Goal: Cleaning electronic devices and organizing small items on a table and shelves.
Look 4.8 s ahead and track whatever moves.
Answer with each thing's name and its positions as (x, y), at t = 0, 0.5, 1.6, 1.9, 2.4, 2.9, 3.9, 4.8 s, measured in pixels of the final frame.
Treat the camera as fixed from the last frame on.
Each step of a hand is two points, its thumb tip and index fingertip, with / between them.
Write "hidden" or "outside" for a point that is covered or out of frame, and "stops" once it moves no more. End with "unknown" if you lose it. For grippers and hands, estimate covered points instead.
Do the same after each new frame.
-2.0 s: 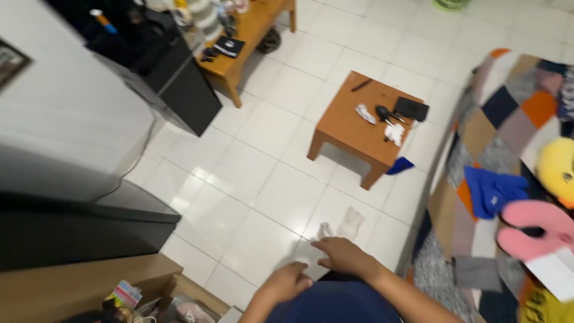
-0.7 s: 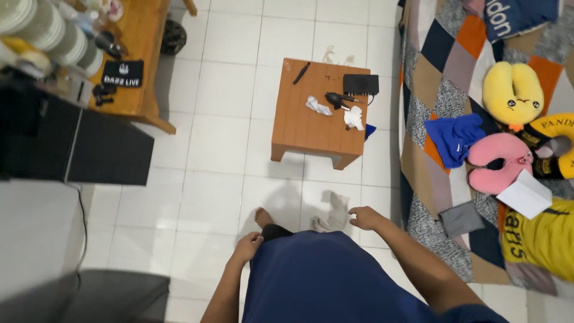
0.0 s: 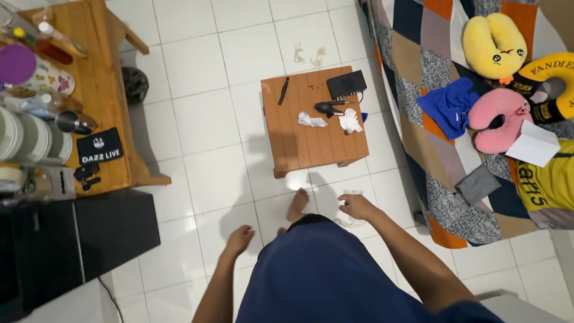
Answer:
black lens cleaning pen with red slider: (283, 91) (283, 91) (283, 91) (283, 91) (285, 88) (280, 90) (298, 75) (290, 81)
left hand: (255, 231)/(250, 227) (258, 187)/(255, 181) (233, 132)/(233, 133) (219, 155)/(221, 153) (205, 155)/(206, 155) (258, 97)/(258, 100) (293, 49)/(297, 52) (285, 60)/(298, 70)
right hand: (340, 208)/(339, 199) (312, 147)/(312, 138) (271, 149)/(276, 147) (273, 124)/(277, 120) (275, 99)/(278, 92) (274, 99)/(276, 96) (300, 103)/(306, 97) (318, 112)/(322, 102)

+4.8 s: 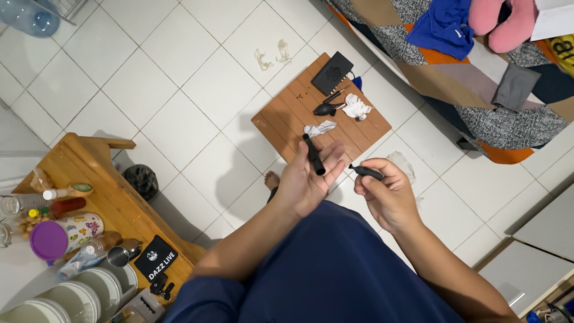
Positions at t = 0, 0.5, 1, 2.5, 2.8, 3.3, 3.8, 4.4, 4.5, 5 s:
black lens cleaning pen with red slider: (315, 156) (324, 161) (340, 163) (357, 163) (361, 167) (358, 175) (357, 173) (350, 175) (346, 174) (337, 171)
left hand: (300, 142)/(320, 146) (305, 142)/(319, 144) (322, 160)/(330, 153) (355, 164)/(354, 158) (354, 167)/(368, 158) (347, 161)/(359, 160) (349, 164)/(361, 163) (335, 157)/(343, 149) (331, 157)/(333, 145) (323, 162)/(321, 159)
right hand: (366, 179)/(364, 167) (350, 189)/(351, 173) (357, 185)/(363, 172) (372, 179)/(374, 169) (365, 181)/(362, 170) (364, 167)/(349, 183) (358, 172)/(346, 181) (349, 178)/(334, 171) (347, 173)/(332, 167) (338, 174)/(332, 186)

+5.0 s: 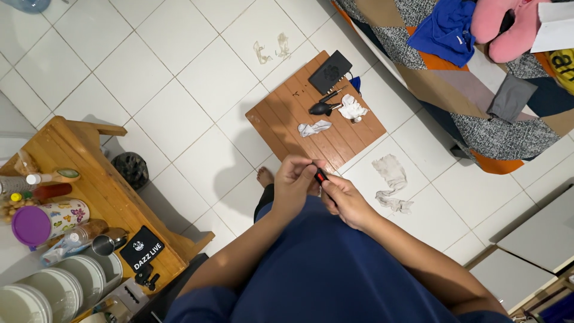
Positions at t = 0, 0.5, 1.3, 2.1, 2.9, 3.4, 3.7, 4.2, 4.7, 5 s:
black lens cleaning pen with red slider: (323, 179) (285, 171) (147, 120) (132, 10) outside outside outside outside outside (306, 1)
left hand: (311, 167)/(310, 164) (274, 164)/(272, 161) (146, 123)/(158, 117) (135, 1)/(147, 12) outside outside outside outside outside (302, 7)/(302, 8)
right hand: (326, 180)/(319, 191) (289, 171)/(284, 186) (150, 129)/(142, 130) (267, 92)/(272, 99) outside outside outside/(209, 1) (229, 92)/(232, 100) (297, 54)/(308, 62) (322, 46)/(340, 58)

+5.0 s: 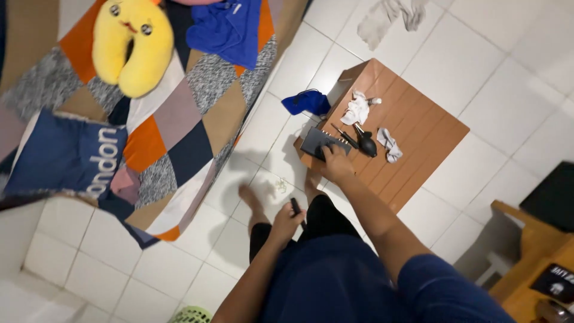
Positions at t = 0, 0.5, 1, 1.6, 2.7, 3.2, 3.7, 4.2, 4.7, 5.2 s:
black lens cleaning pen with red slider: (298, 212) (324, 185) (332, 176) (341, 165) stops
black set-top box with cable: (323, 145) (322, 147) (316, 144) (314, 212) (233, 304) outside outside outside (253, 307) (263, 291)
left hand: (304, 213)/(301, 210) (327, 183)/(322, 182) (326, 152)/(334, 148) (297, 159)/(298, 155) (218, 300)/(222, 282) outside outside outside (244, 309)/(256, 300) (258, 290)/(264, 279)
right hand: (322, 173)/(324, 148) (318, 161)/(318, 132) (312, 160)/(323, 128) (317, 253)/(312, 179) outside/(232, 294) outside outside outside outside/(280, 322) (258, 311)/(274, 299)

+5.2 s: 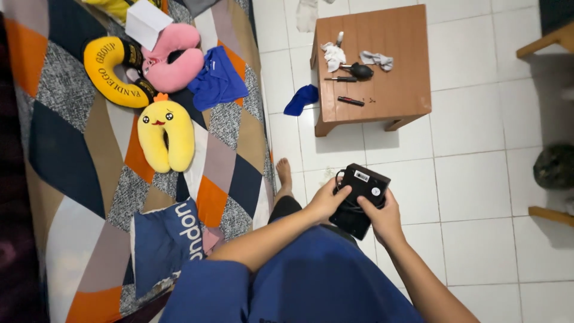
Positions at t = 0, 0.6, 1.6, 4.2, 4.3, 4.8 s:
black lens cleaning pen with red slider: (351, 100) (351, 100) (351, 100) (351, 100) (347, 98) (335, 89)
black set-top box with cable: (359, 200) (323, 155) (316, 179) (328, 163) stops
left hand: (349, 187)/(349, 182) (301, 141)/(310, 137) (316, 171)/(315, 162) (250, 118)/(250, 115) (266, 99)/(266, 96) (329, 80)/(332, 78)
right hand: (361, 198)/(367, 187) (328, 141)/(331, 141) (314, 172)/(348, 164) (348, 99)/(354, 93) (345, 98)/(350, 93) (333, 96)/(340, 94)

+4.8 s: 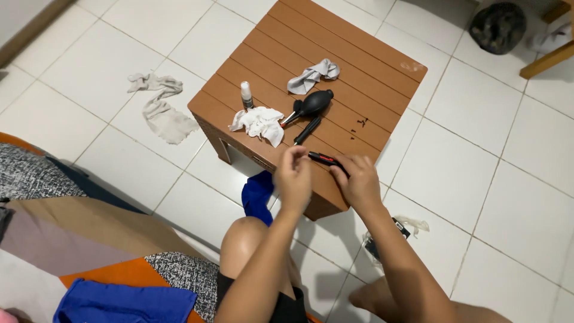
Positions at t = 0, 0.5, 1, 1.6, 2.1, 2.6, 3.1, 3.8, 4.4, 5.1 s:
crumpled white tissue: (259, 124) (259, 124) (259, 124) (259, 124) (259, 124) (259, 124) (259, 124) (257, 120) (252, 148) (331, 214)
bunch of tiny black screws: (361, 124) (361, 124) (353, 134) (349, 137) hidden hidden hidden hidden hidden hidden
left hand: (305, 158)/(305, 152) (324, 160)/(324, 154) (322, 150)/(322, 145) (323, 148)/(323, 144) (325, 150)/(326, 147) (329, 152)/(332, 150) (310, 146)/(332, 147) (223, 144)/(231, 142) (224, 144)/(236, 158) (334, 214)/(332, 224)
right hand: (331, 171)/(336, 160) (371, 125)/(369, 117) (360, 128)/(352, 125) (350, 137)/(346, 131) (352, 137)/(349, 134) (349, 141)/(347, 136) (319, 171)/(316, 164) (263, 137)/(244, 113) (251, 157)/(241, 147) (336, 222)/(339, 211)

